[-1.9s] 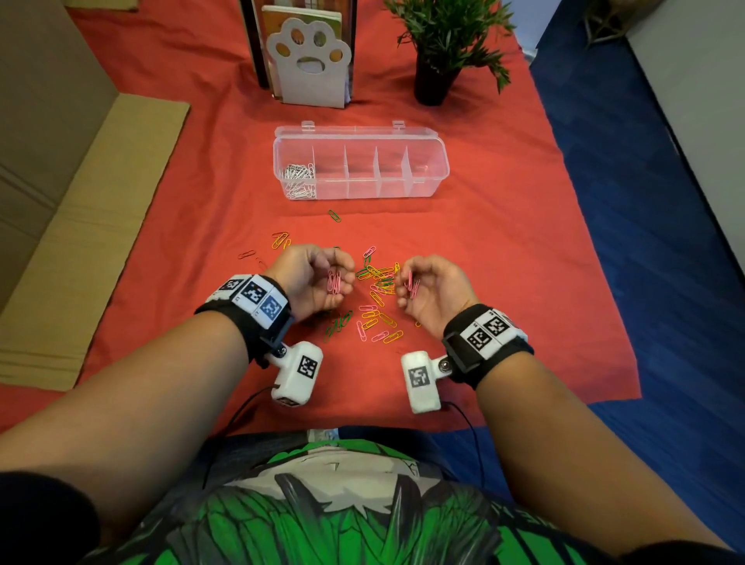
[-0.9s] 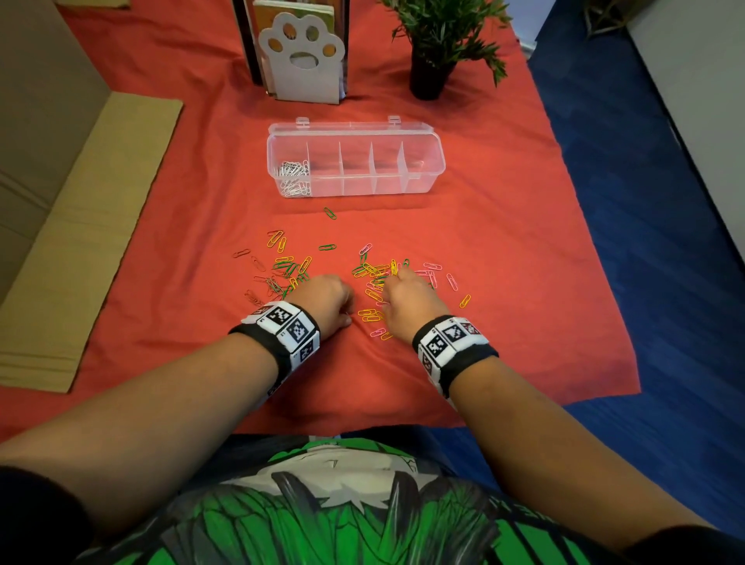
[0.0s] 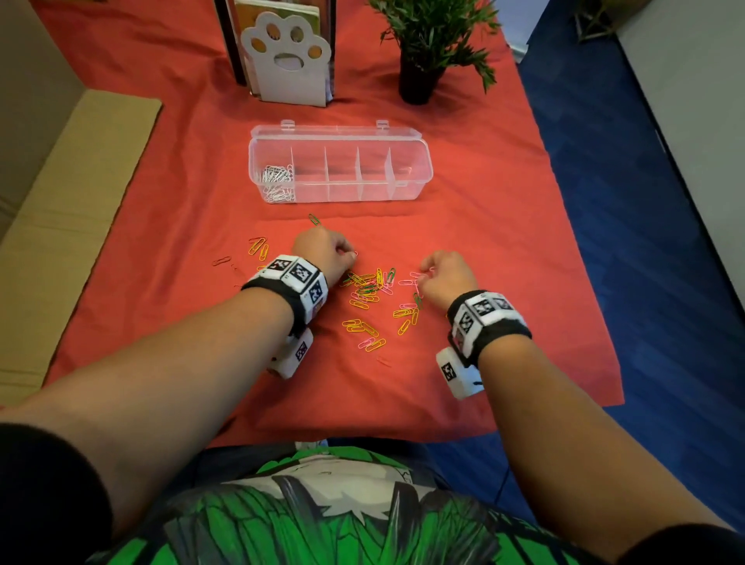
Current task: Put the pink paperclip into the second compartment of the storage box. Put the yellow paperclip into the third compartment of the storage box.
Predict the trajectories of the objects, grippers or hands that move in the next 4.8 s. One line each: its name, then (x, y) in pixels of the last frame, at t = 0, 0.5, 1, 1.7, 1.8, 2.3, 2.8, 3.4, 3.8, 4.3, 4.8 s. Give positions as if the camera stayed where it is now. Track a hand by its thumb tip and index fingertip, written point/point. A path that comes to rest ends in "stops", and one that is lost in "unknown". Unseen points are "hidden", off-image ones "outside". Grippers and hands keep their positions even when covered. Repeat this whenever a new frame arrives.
bunch of pink paperclips: hidden hidden (342, 270) (304, 173) (305, 173) stops
bunch of pink paperclips: hidden hidden (415, 253) (392, 227) (388, 216) hidden hidden hidden hidden hidden hidden
left hand: (353, 251)/(351, 251) (353, 248)/(352, 248) (351, 244)/(360, 247) (308, 155)/(310, 149) (303, 146)/(299, 139) (264, 224)/(268, 209) (303, 282)/(313, 272) (365, 291)/(370, 278) (347, 289)/(353, 280) (332, 294)/(344, 288) (321, 278)/(333, 276)
right hand: (425, 279)/(418, 274) (418, 273)/(418, 272) (414, 252)/(417, 253) (379, 220)/(369, 204) (376, 206)/(363, 197) (314, 148)/(310, 138) (391, 252)/(375, 255) (426, 281)/(434, 280) (419, 273)/(419, 266) (417, 269)/(402, 269) (402, 276)/(397, 280)

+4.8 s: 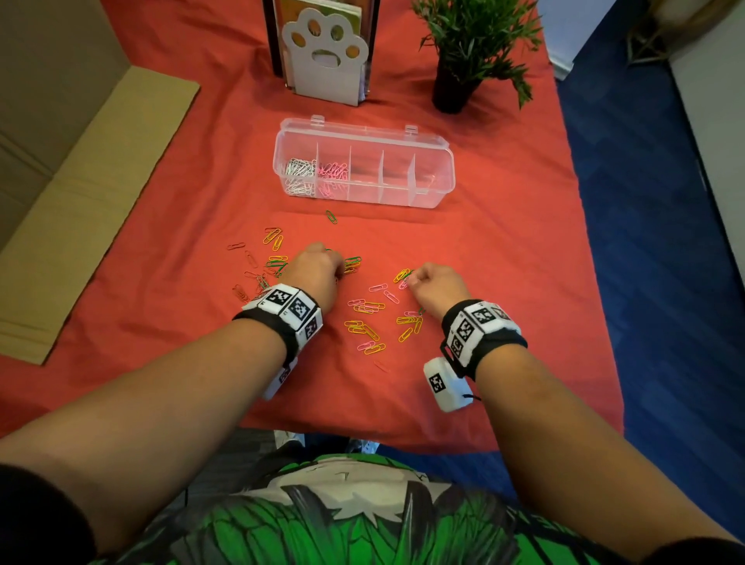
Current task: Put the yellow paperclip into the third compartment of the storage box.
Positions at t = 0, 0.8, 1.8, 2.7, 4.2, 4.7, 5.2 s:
left hand: (330, 275)/(342, 274) (355, 302)/(348, 297) (375, 319)/(371, 307) (372, 281)/(365, 283) (378, 275)/(382, 286) (376, 323)/(360, 326) (369, 328)/(364, 336)
right hand: (411, 283)/(405, 287) (409, 289)/(413, 283) (417, 318)/(415, 321) (440, 303)/(439, 296) (426, 288)/(418, 278) (389, 300)/(396, 279) (418, 287)/(414, 286)

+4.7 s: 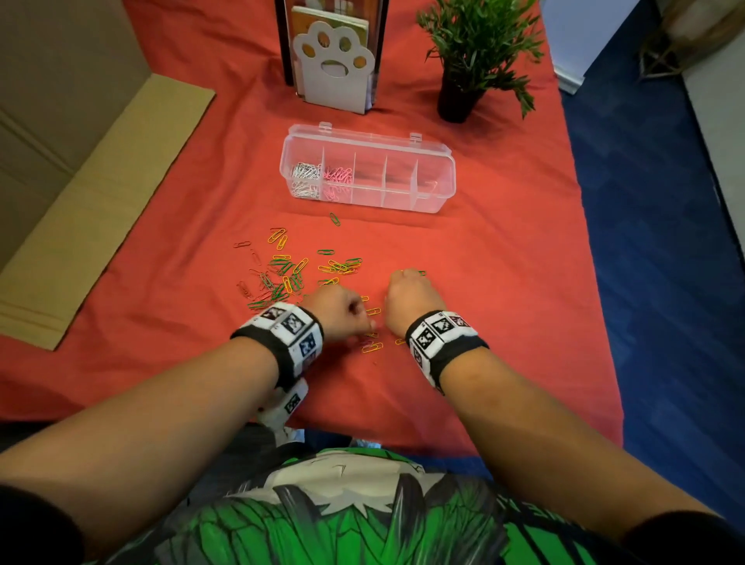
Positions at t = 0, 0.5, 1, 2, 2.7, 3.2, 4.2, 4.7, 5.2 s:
bunch of pink paperclips: hidden hidden hidden (353, 234) (334, 162) hidden hidden hidden hidden
bunch of pink paperclips: (429, 304) (426, 307) (422, 292) (412, 261) (421, 256) (393, 194) hidden hidden hidden
left hand: (373, 322)/(357, 325) (366, 327)/(362, 334) (347, 287)/(347, 292) (362, 224)/(369, 217) (339, 136)/(344, 141) (303, 183)/(310, 168) (336, 305)/(339, 298) (358, 320)/(360, 310) (350, 299)/(357, 294)
right hand: (388, 301)/(396, 281) (415, 288)/(412, 287) (398, 306)/(397, 294) (411, 253)/(403, 246) (427, 259)/(414, 249) (403, 198)/(382, 192) (400, 274)/(401, 281) (405, 331)/(409, 329) (427, 319)/(433, 324)

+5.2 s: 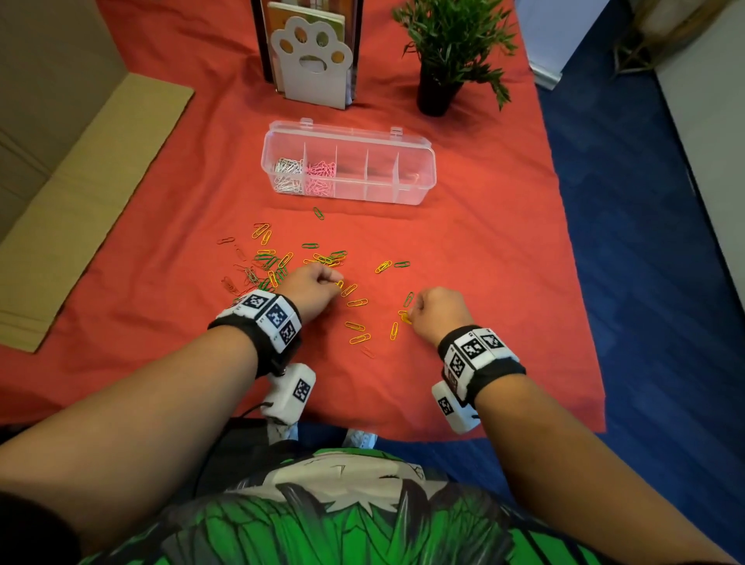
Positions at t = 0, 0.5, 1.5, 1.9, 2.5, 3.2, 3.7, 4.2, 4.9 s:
bunch of yellow paperclips: (339, 283) (337, 292) (332, 312) (334, 306) (337, 298) hidden hidden (345, 282) (341, 230)
bunch of yellow paperclips: hidden hidden (418, 315) hidden hidden hidden hidden hidden (405, 282)
left hand: (336, 291)/(343, 285) (354, 289)/(349, 284) (350, 290)/(355, 295) (356, 329)/(349, 322) (344, 281)/(354, 279) (362, 335)/(357, 337) (351, 321)/(353, 323) (343, 273)/(355, 268) (362, 279)/(359, 281)
right hand: (412, 308)/(418, 313) (420, 310)/(419, 310) (416, 311)/(408, 303) (398, 315)/(390, 313) (394, 321)/(389, 310) (394, 264)/(392, 261) (387, 271)/(386, 274) (448, 290)/(449, 300) (407, 278)/(402, 267)

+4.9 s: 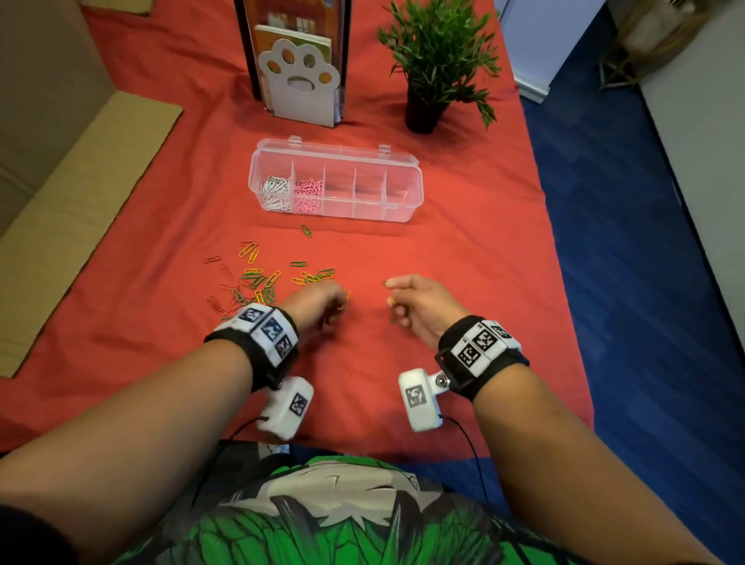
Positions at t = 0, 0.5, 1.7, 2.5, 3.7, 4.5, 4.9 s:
bunch of yellow paperclips: (328, 250) (326, 215) hidden (336, 194) stops
bunch of yellow paperclips: (392, 302) (410, 291) hidden hidden hidden hidden hidden
bunch of yellow paperclips: hidden hidden hidden (250, 258) (240, 246) (243, 243) (245, 241)
bunch of yellow paperclips: hidden hidden hidden (333, 269) (336, 263) (345, 269) (349, 272)
left hand: (349, 299)/(345, 302) (334, 195)/(338, 194) (236, 278)/(242, 274) (249, 262)/(258, 254) (237, 236)/(240, 244) (255, 250)/(250, 244) (244, 240)/(248, 245)
right hand: (393, 297)/(389, 287) (404, 280)/(389, 268) (325, 196)/(310, 194) (337, 259)/(328, 256) (323, 266)/(319, 267) (325, 297)/(317, 287) (335, 281)/(331, 272)

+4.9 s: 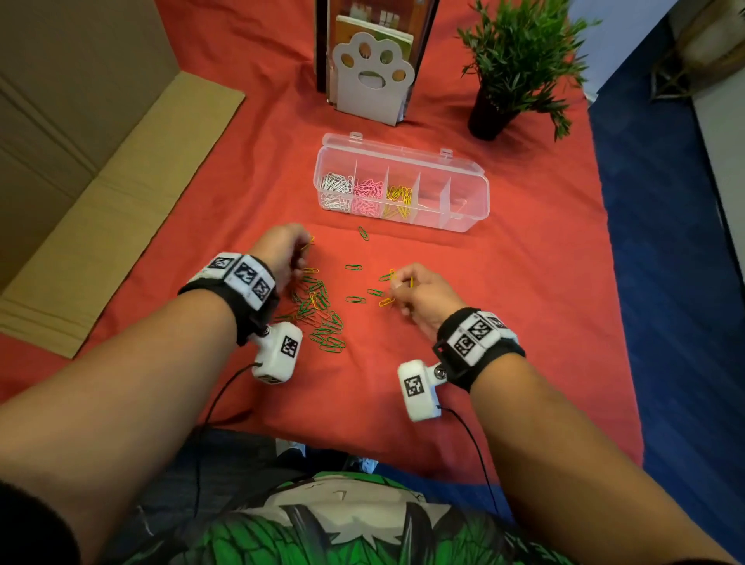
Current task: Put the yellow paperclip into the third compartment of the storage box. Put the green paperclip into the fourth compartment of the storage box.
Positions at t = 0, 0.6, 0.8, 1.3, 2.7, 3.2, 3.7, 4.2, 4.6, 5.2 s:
bunch of yellow paperclips: (310, 242) hidden hidden hidden hidden hidden hidden hidden (357, 218) hidden
bunch of yellow paperclips: (411, 283) (399, 291) (395, 294) (384, 301) hidden hidden (401, 275) (413, 284) (435, 273) (463, 233)
left hand: (308, 241)/(313, 247) (311, 264)/(309, 252) (309, 262)/(310, 257) (312, 265)/(303, 263) (281, 297)/(281, 285) (304, 268)/(303, 276) (321, 289)/(321, 287) (327, 267)/(325, 280) (362, 204)/(382, 204) (376, 184)/(384, 171)
right hand: (394, 290)/(394, 282) (388, 300)/(391, 284) (394, 294)/(389, 283) (367, 278)/(361, 281) (312, 298)/(323, 286) (352, 281)/(349, 277) (400, 294)/(395, 265) (413, 271)/(400, 264) (434, 271)/(427, 255) (474, 224)/(462, 215)

